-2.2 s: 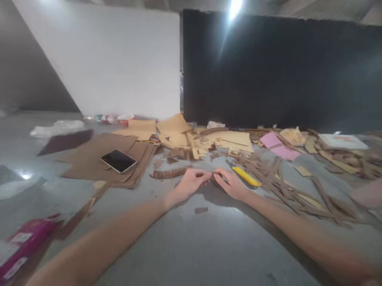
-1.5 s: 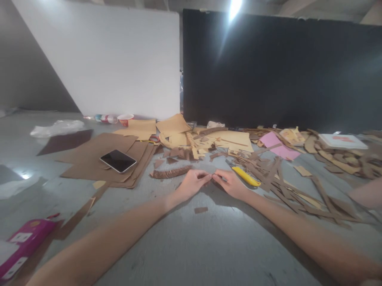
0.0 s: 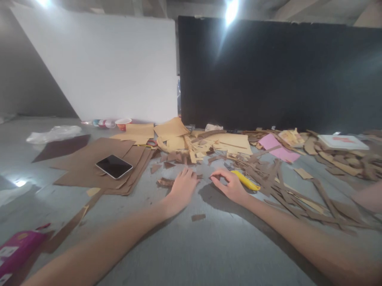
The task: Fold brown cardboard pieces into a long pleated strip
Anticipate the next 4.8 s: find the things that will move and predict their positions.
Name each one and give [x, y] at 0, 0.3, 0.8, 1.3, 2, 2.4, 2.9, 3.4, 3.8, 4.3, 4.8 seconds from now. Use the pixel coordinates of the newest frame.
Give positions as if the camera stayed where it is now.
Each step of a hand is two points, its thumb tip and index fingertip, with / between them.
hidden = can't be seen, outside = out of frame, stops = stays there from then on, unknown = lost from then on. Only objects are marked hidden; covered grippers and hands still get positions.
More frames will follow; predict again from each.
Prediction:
left hand: [195, 181]/[196, 180] [204, 182]/[205, 176] [206, 183]/[208, 178] [205, 183]/[208, 179] [205, 185]/[208, 176] [205, 184]/[207, 178] [203, 183]/[204, 177] [202, 183]/[203, 179] [204, 184]/[205, 184] stops

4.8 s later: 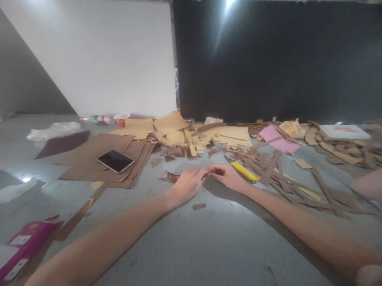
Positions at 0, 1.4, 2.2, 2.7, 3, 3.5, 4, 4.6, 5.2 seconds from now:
left hand: [205, 178]/[206, 177] [200, 171]/[207, 168] [202, 169]/[206, 166] [205, 175]/[210, 171] [206, 175]/[212, 171] [205, 174]/[209, 171] stops

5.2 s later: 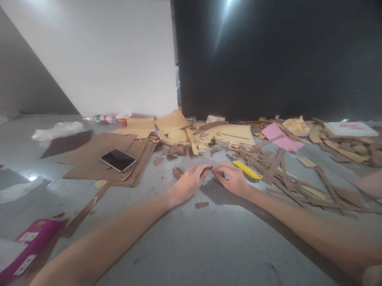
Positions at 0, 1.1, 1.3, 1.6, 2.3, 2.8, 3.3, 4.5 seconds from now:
long pleated brown cardboard strip: [178, 173] [177, 173] [177, 173] [160, 168] stops
small brown cardboard piece: hidden hidden hidden [183, 147] [200, 158] [209, 171] [209, 169] [207, 172]
left hand: [207, 172]/[210, 168] [206, 171]/[211, 168] [207, 172]/[212, 169] [179, 158]/[185, 159] [197, 162]/[197, 165] [211, 172]/[208, 178] [211, 170]/[205, 180] [207, 167]/[206, 175]
right hand: [215, 173]/[211, 174] [214, 170]/[210, 171] [214, 169]/[212, 170] [215, 169]/[213, 172] [214, 170]/[212, 174] [210, 172]/[215, 178] [212, 170]/[220, 180] [216, 172]/[210, 176]

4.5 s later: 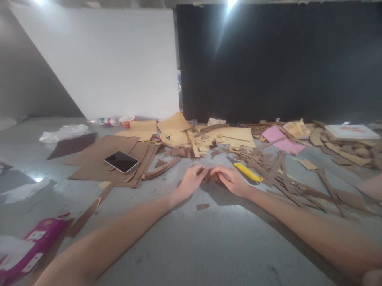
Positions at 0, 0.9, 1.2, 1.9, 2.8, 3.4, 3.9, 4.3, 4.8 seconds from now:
left hand: [209, 169]/[207, 177] [208, 169]/[207, 177] [209, 170]/[208, 178] [214, 175]/[213, 177] [211, 172]/[210, 176] stops
right hand: [217, 174]/[212, 177] [210, 182]/[206, 181] [211, 176]/[210, 180] [213, 172]/[213, 167] [213, 170]/[214, 175] stops

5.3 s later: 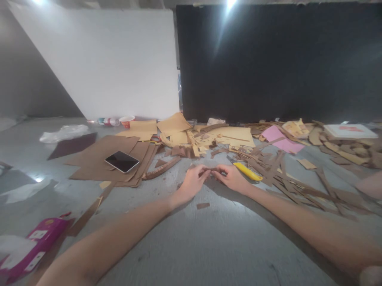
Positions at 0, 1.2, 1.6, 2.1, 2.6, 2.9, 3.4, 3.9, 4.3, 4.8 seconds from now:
left hand: [210, 171]/[210, 174] [210, 171]/[207, 179] [210, 171]/[206, 179] [210, 182]/[214, 175] [211, 195]/[212, 185] [210, 189]/[214, 182] [210, 187]/[211, 184] [210, 193]/[209, 188] stops
right hand: [213, 172]/[218, 179] [213, 169]/[217, 177] [214, 168]/[216, 172] [213, 172]/[215, 175] [213, 173]/[213, 172] [214, 173]/[212, 171] [217, 173]/[214, 174] [218, 175]/[212, 175] [219, 176]/[212, 177] [218, 177]/[212, 179]

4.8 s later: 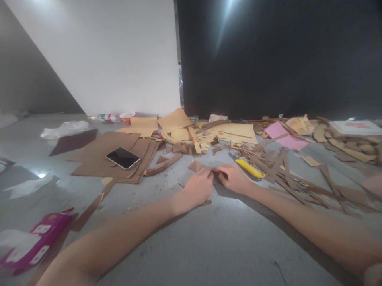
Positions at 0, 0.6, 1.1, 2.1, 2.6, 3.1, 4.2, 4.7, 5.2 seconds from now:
left hand: [209, 187]/[211, 182] [210, 184]/[212, 183] [211, 184]/[212, 178] stops

